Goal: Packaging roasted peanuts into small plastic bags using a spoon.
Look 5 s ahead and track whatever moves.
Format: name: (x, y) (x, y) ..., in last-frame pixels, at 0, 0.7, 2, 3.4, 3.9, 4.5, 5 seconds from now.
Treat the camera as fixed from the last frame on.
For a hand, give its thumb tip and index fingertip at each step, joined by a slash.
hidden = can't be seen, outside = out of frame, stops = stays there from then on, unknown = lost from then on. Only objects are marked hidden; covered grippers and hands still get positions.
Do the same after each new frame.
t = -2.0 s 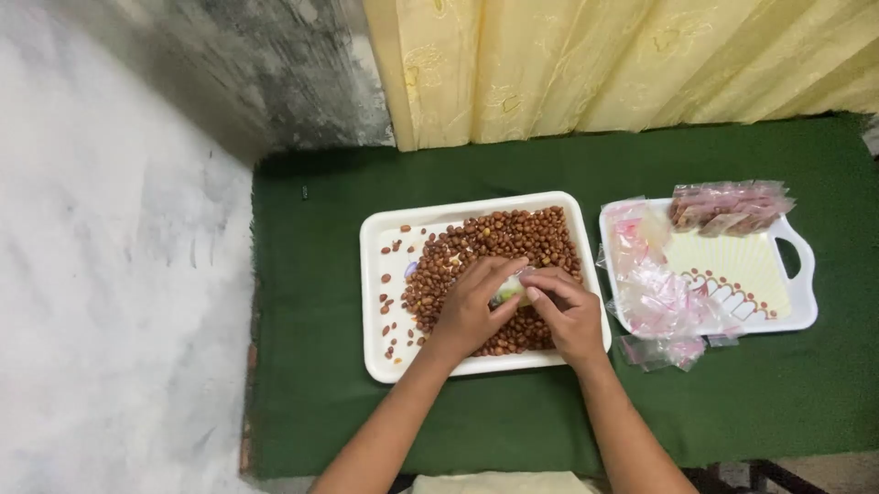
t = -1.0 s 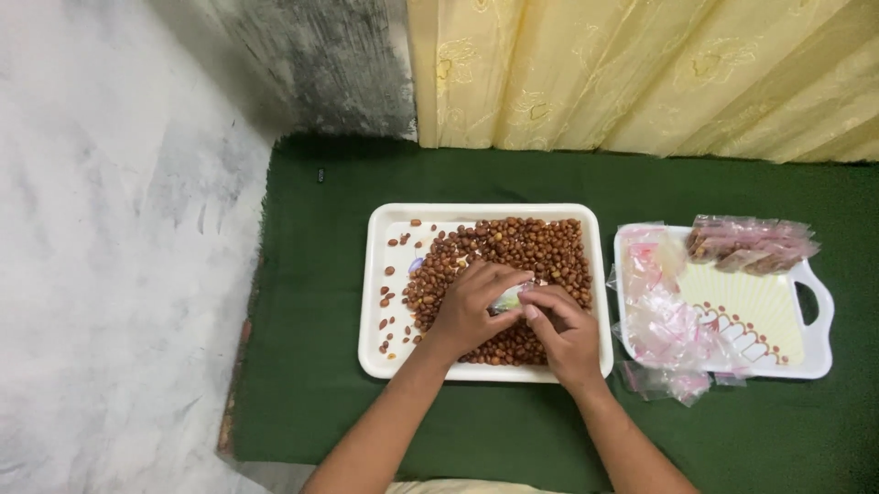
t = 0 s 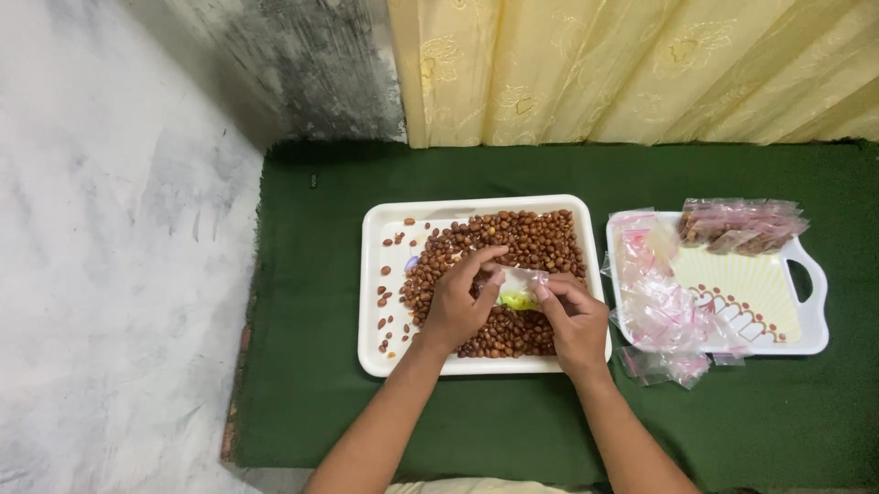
small clear plastic zip bag: (518, 284) (519, 286) (492, 272) (504, 284) stops
yellow-green plastic spoon: (521, 301) (521, 301) (537, 309) (576, 312) (557, 302) (568, 298) (551, 291)
left hand: (501, 273)/(507, 246) (514, 283)/(514, 249) (511, 279)/(499, 246) (520, 294)/(516, 261) (522, 296)/(517, 265) (524, 307)/(527, 273) (522, 301)/(519, 266)
right hand: (540, 289)/(533, 291) (539, 292)/(532, 292) (545, 318)/(549, 308) (588, 329)/(587, 314) (564, 314)/(562, 301) (578, 313)/(574, 299) (562, 303)/(555, 290)

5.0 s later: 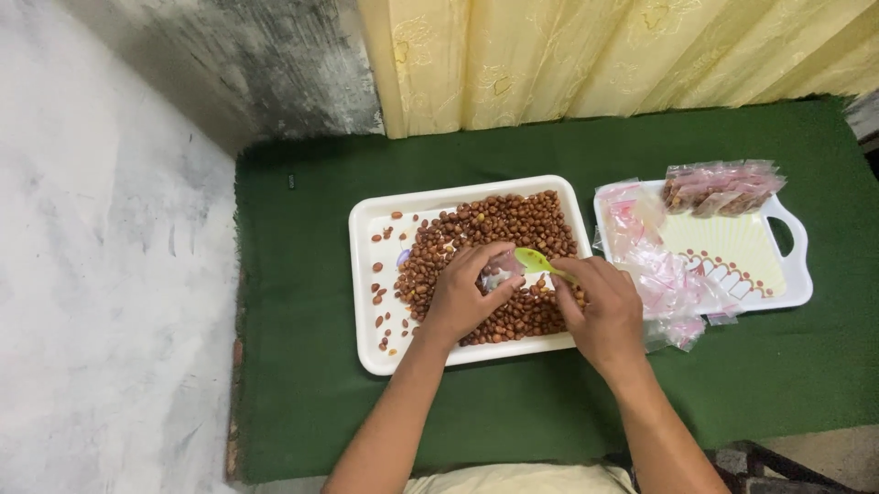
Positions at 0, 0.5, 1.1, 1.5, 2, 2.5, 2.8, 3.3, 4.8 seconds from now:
small clear plastic zip bag: (501, 269) (477, 245) (485, 252) (490, 260) (492, 265) (491, 259) (489, 260) (494, 262) (470, 252)
yellow-green plastic spoon: (545, 266) (575, 268) (545, 272) (555, 268) (537, 262) (557, 264) (555, 276) (543, 267) (555, 264)
left hand: (517, 279)/(511, 244) (494, 252)/(477, 218) (504, 259)/(488, 227) (511, 270)/(497, 235) (513, 274)/(503, 239) (510, 270)/(498, 233) (509, 269)/(494, 232) (514, 271)/(501, 237) (490, 254)/(477, 230)
right hand: (556, 278)/(550, 266) (587, 284)/(585, 270) (551, 284)/(549, 273) (566, 282)/(561, 270) (550, 274)/(539, 260) (572, 277)/(567, 263) (570, 289)/(566, 279) (550, 278)/(548, 268) (568, 279)/(565, 267)

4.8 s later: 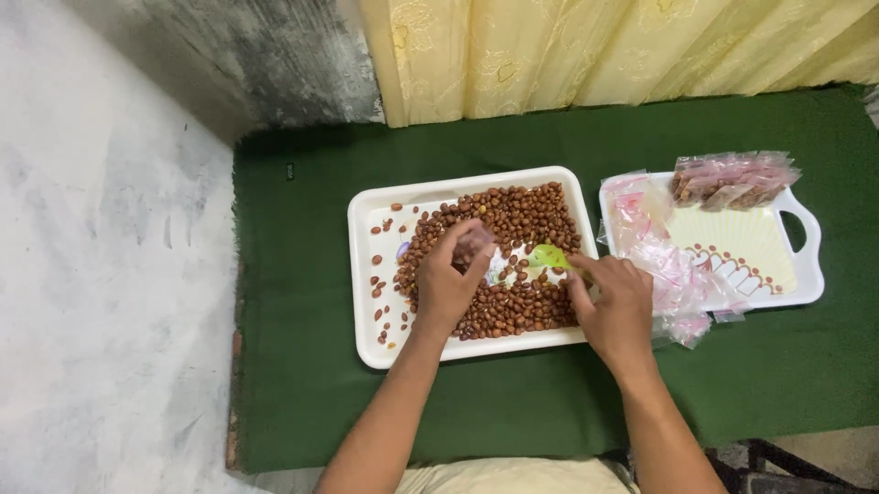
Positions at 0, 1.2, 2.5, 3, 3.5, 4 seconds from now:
small clear plastic zip bag: (472, 246) (485, 254) (472, 248) (488, 262) (488, 261) (445, 234)
yellow-green plastic spoon: (559, 259) (529, 275) (520, 269) (538, 256) (532, 253) (548, 266)
left hand: (493, 248)/(479, 223) (501, 256)/(491, 228) (488, 246)/(474, 220) (510, 273)/(498, 238) (511, 270)/(498, 236) (468, 237)/(450, 211)
right hand: (572, 274)/(569, 263) (535, 285)/(531, 276) (530, 279)/(523, 267) (550, 269)/(544, 254) (546, 269)/(537, 254) (561, 283)/(553, 268)

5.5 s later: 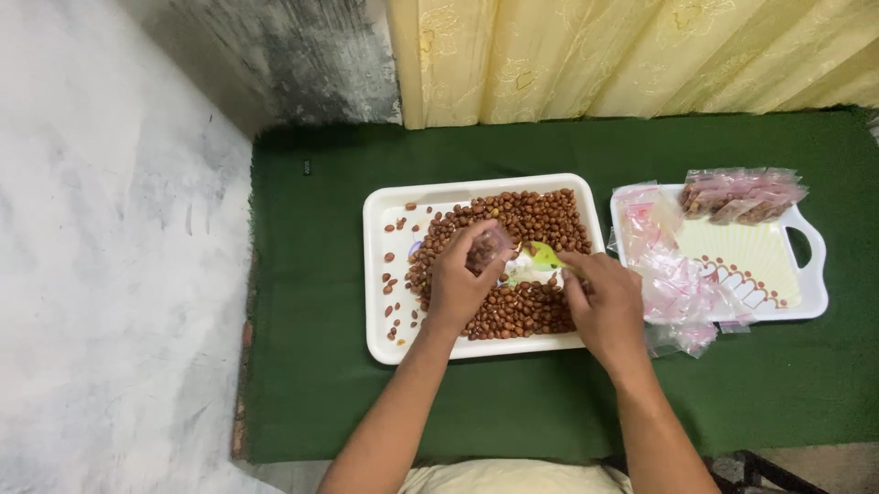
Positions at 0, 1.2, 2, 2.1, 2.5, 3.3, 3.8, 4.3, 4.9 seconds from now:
small clear plastic zip bag: (489, 248) (498, 255) (497, 253) (496, 254) (497, 257) (480, 244) (472, 241) (483, 249) (494, 254)
yellow-green plastic spoon: (555, 259) (541, 247) (548, 251) (547, 254) (548, 259) (555, 267) (520, 276) (545, 260) (542, 249)
left hand: (510, 252)/(495, 218) (521, 262)/(510, 228) (521, 261)/(509, 224) (523, 262)/(509, 227) (526, 269)/(515, 230) (492, 239)/(489, 220) (498, 243)/(478, 210) (510, 253)/(492, 219) (520, 261)/(507, 223)
right hand: (566, 275)/(558, 260) (557, 262)/(548, 246) (567, 268)/(553, 250) (567, 269)/(553, 252) (566, 274)/(554, 257) (572, 283)/(563, 268) (532, 285)/(526, 275) (564, 275)/(551, 261) (563, 261)/(549, 247)

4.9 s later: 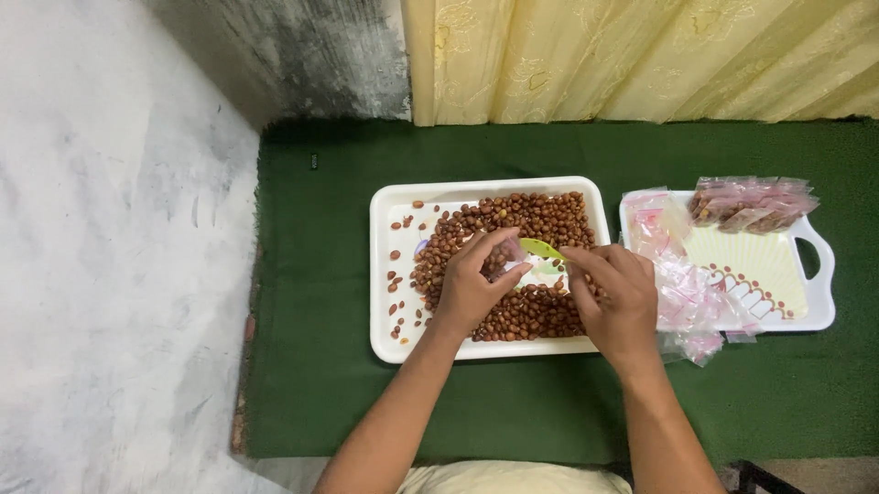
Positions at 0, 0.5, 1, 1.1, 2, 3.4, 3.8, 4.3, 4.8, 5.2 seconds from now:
small clear plastic zip bag: (504, 257) (486, 243) (486, 244) (485, 244) (497, 255) (509, 260) (507, 262) (505, 259) (511, 268) (519, 274)
yellow-green plastic spoon: (552, 252) (558, 271) (542, 279) (537, 278) (572, 268) (563, 257) (560, 254) (567, 249) (547, 276) (547, 276)
left hand: (529, 264)/(518, 226) (493, 235)/(495, 219) (513, 251)/(495, 216) (516, 252)/(494, 216) (523, 259)/(506, 223) (535, 272)/(527, 233) (536, 273)/(527, 233) (537, 272)/(527, 234) (535, 284)/(531, 242) (540, 282)/(543, 244)
right hand: (573, 266)/(560, 251) (577, 287)/(569, 274) (555, 291)/(548, 281) (553, 288)/(543, 278) (587, 280)/(586, 270) (578, 272)/(572, 256) (575, 271)/(565, 256) (583, 266)/(576, 249) (554, 283)/(548, 264) (539, 278)/(529, 265)

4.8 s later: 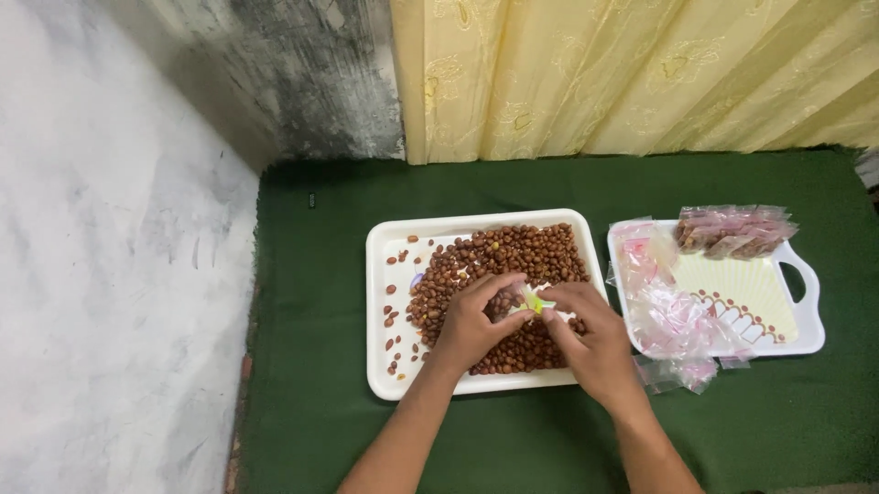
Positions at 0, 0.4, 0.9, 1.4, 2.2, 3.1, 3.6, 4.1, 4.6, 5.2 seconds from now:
small clear plastic zip bag: (504, 302) (512, 307) (513, 301) (515, 306) (533, 309) (718, 243) (704, 237) stops
left hand: (528, 317)/(523, 277) (533, 316)/(535, 278) (524, 310)/(526, 272) (527, 318)/(528, 284) (516, 303)/(520, 277) (507, 298)/(514, 282) stops
right hand: (546, 316)/(540, 297) (532, 312)/(522, 299) (542, 314)/(538, 305) (542, 313)/(537, 304) (556, 314)/(549, 308) (730, 257)/(720, 248) (710, 250)/(698, 237) (710, 249)/(696, 237) (700, 266)/(709, 228) (680, 268)/(686, 237)

